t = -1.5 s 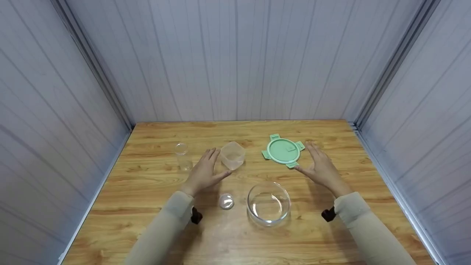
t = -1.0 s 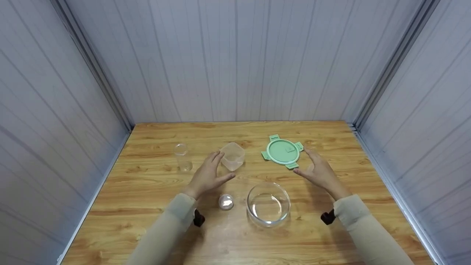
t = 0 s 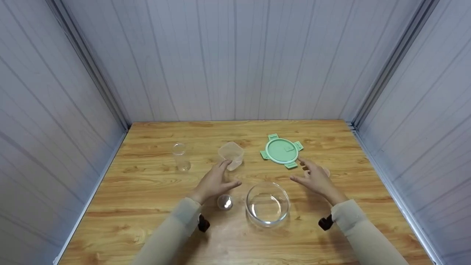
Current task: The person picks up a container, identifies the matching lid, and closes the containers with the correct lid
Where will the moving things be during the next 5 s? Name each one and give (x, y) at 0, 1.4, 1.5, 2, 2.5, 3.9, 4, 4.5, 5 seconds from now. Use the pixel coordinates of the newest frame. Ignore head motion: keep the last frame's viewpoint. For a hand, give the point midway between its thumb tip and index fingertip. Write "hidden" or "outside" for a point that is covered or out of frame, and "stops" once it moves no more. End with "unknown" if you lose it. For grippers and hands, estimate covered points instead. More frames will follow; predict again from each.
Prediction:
left hand: (234, 169) (245, 180) (245, 181) (247, 185) (251, 190) (248, 190) (247, 190) (244, 188) (244, 187)
right hand: (291, 165) (286, 178) (285, 179) (282, 186) (280, 192) (278, 191) (277, 190) (275, 185) (275, 184)

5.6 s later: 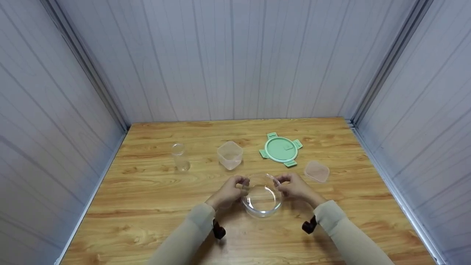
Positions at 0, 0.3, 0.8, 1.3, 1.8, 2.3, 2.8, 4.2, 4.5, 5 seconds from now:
right hand: (273, 184) (273, 184) (273, 185) (273, 184) (276, 175) (281, 168) (285, 165) (287, 159) stops

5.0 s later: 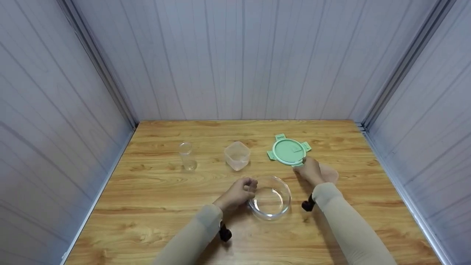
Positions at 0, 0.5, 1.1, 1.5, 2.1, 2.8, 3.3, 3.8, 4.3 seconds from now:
green round lid with four tabs: (289, 152) (286, 154) (286, 157) (282, 163) (280, 164) (282, 164) (286, 161) (287, 158) (286, 155)
left hand: (253, 189) (253, 189) (253, 189) (253, 189) (253, 189) (253, 188) (253, 180) (250, 170) (249, 158)

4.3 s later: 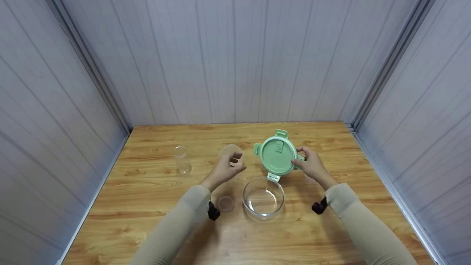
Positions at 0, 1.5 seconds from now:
green round lid with four tabs: (278, 155) (268, 163)

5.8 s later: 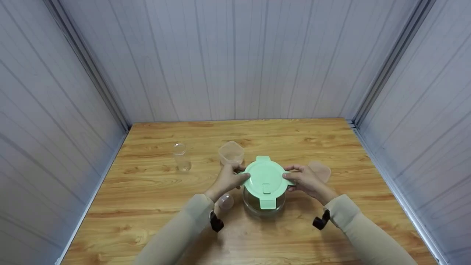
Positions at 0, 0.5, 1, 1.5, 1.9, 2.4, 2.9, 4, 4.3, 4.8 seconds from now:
green round lid with four tabs: (266, 180) (265, 186) (264, 190) stops
left hand: (247, 172) (246, 178) (246, 182) (246, 184) (246, 185) (247, 181) (249, 176) stops
right hand: (278, 172) (278, 178) (276, 181) (277, 183) (277, 184) (276, 182) (275, 178) stops

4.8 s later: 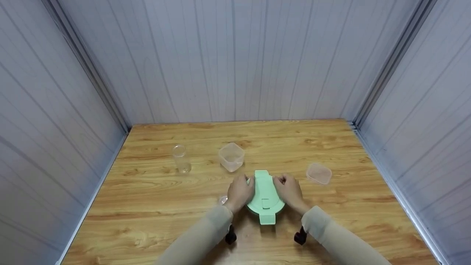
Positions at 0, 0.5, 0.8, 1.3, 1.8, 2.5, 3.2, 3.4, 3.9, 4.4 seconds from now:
right hand: (274, 178) (274, 179) (274, 180) (279, 185) (283, 189) (280, 190) (281, 191) (280, 191) (279, 190) (273, 184)

